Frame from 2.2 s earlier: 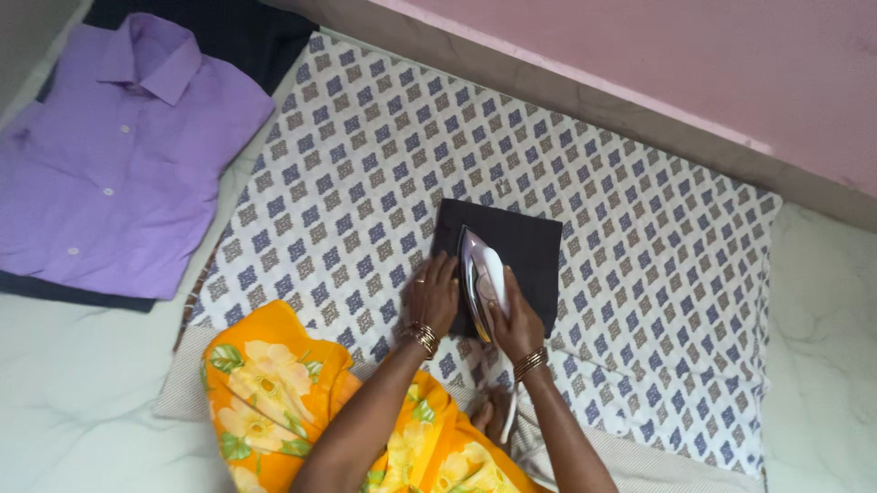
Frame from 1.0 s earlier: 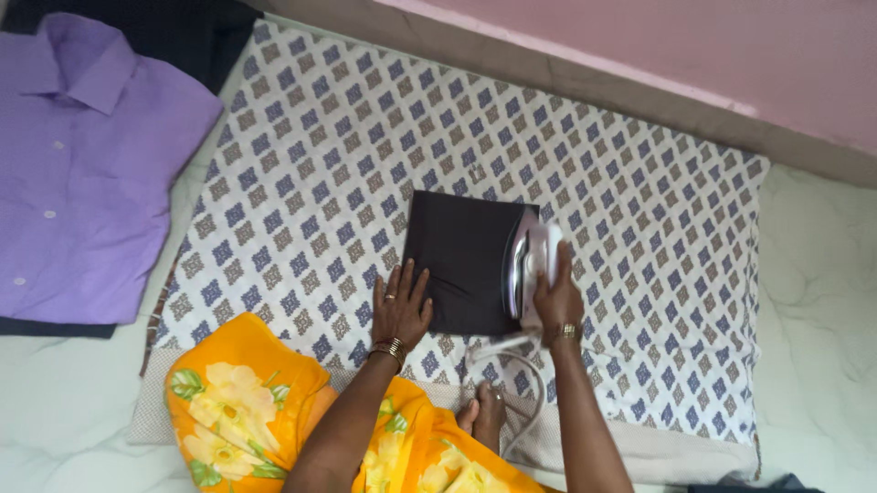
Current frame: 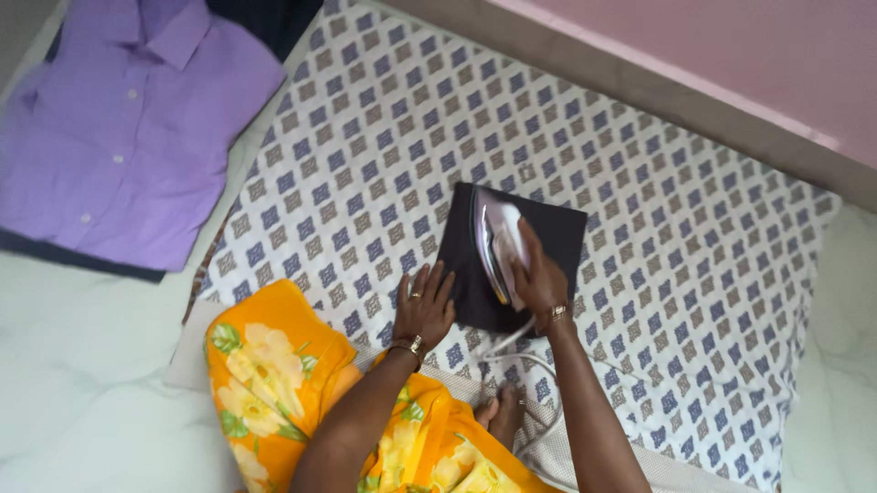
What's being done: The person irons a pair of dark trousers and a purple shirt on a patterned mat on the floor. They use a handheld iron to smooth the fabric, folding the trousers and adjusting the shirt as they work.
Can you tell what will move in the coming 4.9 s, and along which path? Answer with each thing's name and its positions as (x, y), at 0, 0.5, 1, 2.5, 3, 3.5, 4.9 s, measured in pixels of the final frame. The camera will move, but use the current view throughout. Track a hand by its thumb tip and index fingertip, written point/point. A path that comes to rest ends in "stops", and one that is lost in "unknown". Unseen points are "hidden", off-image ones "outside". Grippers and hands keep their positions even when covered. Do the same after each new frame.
white and chrome clothes iron: (499, 244) (474, 263) (488, 292) (543, 234) (550, 295) (562, 251) (506, 296)
left hand: (448, 303)/(447, 271) (443, 283)/(436, 255) (451, 283)/(448, 253) (466, 296)/(472, 264) (451, 302)/(457, 272) (450, 306)/(456, 275) (445, 308)/(448, 284)
right hand: (510, 257)/(524, 221) (473, 272)/(484, 232) (468, 302)/(486, 258) (545, 237)/(572, 210) (558, 303)/(587, 283) (573, 254)/(607, 228) (516, 315)/(531, 278)

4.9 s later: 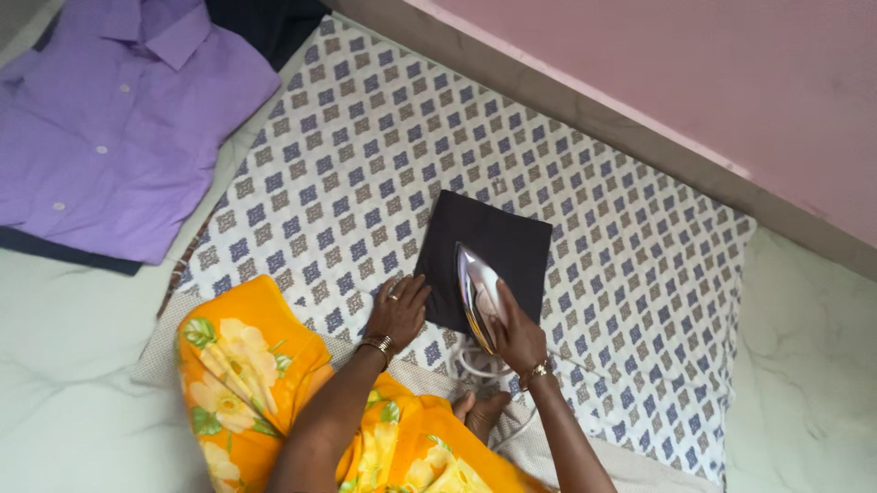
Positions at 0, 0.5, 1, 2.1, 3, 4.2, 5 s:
white and chrome clothes iron: (481, 294) (459, 239) (449, 299) (522, 253) (605, 313) (698, 373) (698, 373)
folded dark charcoal trousers: (486, 263) (486, 263) (486, 263) (486, 263) (486, 263) (530, 350) outside
left hand: (422, 309)/(424, 286) (421, 310)/(423, 286) (406, 277)/(395, 256) (429, 298)/(430, 268) (430, 284)/(429, 261) (483, 334)/(499, 304) outside
right hand: (491, 313)/(504, 276) (468, 246)/(482, 209) (445, 319)/(457, 274) (532, 250)/(561, 223) (592, 337)/(605, 326) (569, 441)/(626, 377) outside

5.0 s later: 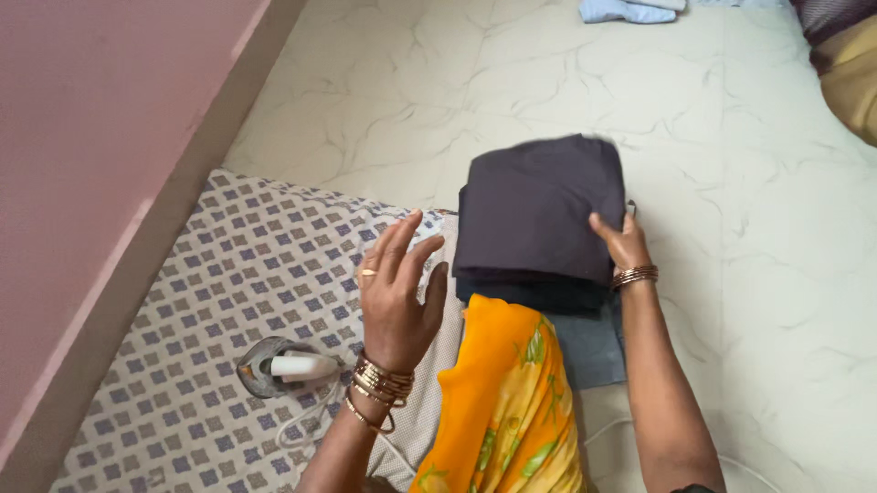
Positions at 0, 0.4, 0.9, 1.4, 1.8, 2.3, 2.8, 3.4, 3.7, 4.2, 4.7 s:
folded dark charcoal trousers: (540, 212) (542, 221) (504, 235) hidden hidden hidden hidden hidden hidden hidden hidden
purple button-up shirt: outside outside outside outside outside outside outside (227, 471) (222, 474) (182, 489) (215, 447)
left hand: (442, 265)/(438, 240) (516, 263)/(515, 231) (489, 279)/(484, 242) (365, 341)/(361, 322) outside outside outside outside outside outside outside
right hand: (593, 206)/(599, 197) (534, 228)/(558, 195) (493, 241)/(505, 214) unknown

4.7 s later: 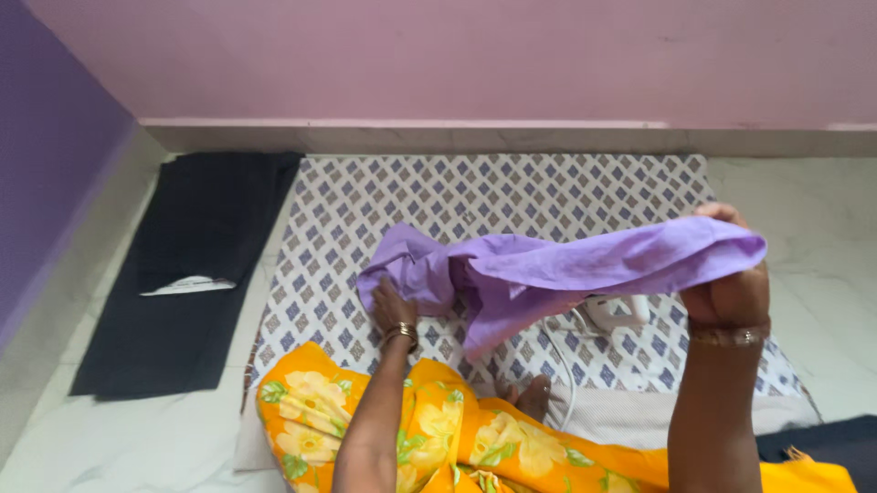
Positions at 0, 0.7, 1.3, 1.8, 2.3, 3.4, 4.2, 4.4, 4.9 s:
purple button-up shirt: (514, 278) (485, 252) (473, 226) (414, 245) (276, 10) (419, 261) (423, 254) stops
left hand: (412, 301)/(386, 279) (454, 187)/(451, 178) (457, 132)/(435, 85) (284, 85)/(280, 72) (156, 76)/(141, 50) (431, 358)/(434, 346) (464, 305)/(452, 278) (474, 313)/(466, 284) (493, 331)/(490, 302)
right hand: (701, 223)/(688, 212) (467, 307)/(490, 250) (528, 250)/(526, 225) (573, 153)/(564, 144) outside (523, 293)/(528, 281) (510, 303)/(524, 281) (504, 307)/(511, 280) (663, 292)/(671, 274)

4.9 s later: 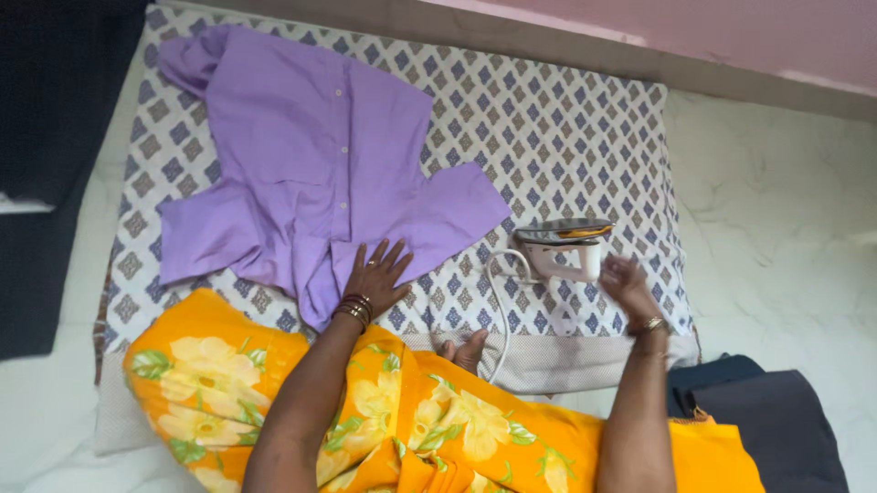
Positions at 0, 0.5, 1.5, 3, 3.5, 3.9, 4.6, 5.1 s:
white and chrome clothes iron: (565, 249) (541, 241) (457, 208) (519, 265) (485, 270) (466, 275) (457, 256) (450, 240)
left hand: (411, 289)/(410, 254) (419, 296)/(422, 262) (412, 301)/(415, 271) (417, 299)/(422, 271) (411, 298)/(422, 277) (414, 305)/(423, 282) (423, 305)/(424, 275) (424, 308)/(424, 275)
right hand: (595, 272)/(606, 254) (551, 246)/(553, 233) (462, 192)/(480, 171) (526, 245)/(545, 223) (495, 263)/(497, 232) (476, 267)/(478, 235) (463, 244)/(473, 215) (454, 229)/(465, 200)

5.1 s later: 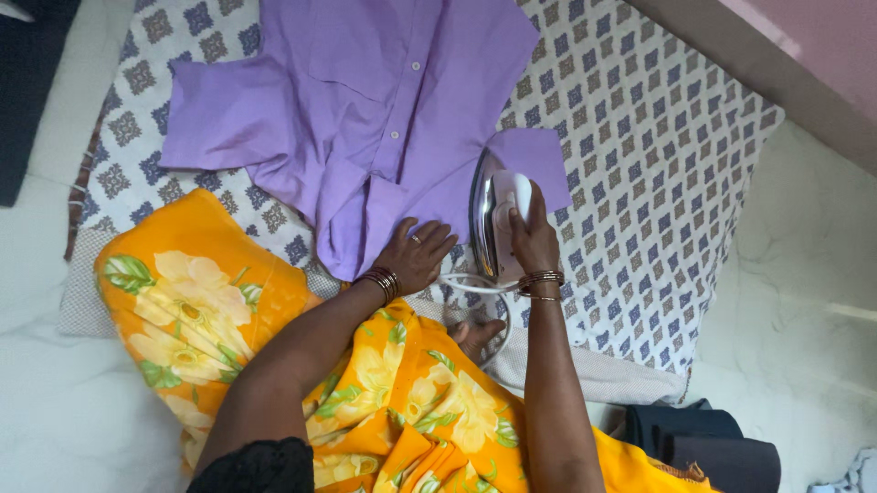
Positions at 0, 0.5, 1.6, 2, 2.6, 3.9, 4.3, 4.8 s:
white and chrome clothes iron: (500, 216) (500, 196) (531, 185) (540, 190) (561, 165) (542, 176) (525, 201) (528, 191)
left hand: (437, 269)/(452, 236) (437, 270)/(452, 235) (440, 262)/(449, 235) (421, 210)/(420, 171) (419, 207)/(420, 169) (411, 212)/(415, 176) stops
right hand: (509, 207)/(535, 178) (511, 188)/(539, 162) (547, 175)/(581, 155) (558, 182)/(593, 162) (576, 156)/(611, 130) (555, 179)/(575, 166) (544, 202)/(557, 190) (545, 192)/(558, 177)

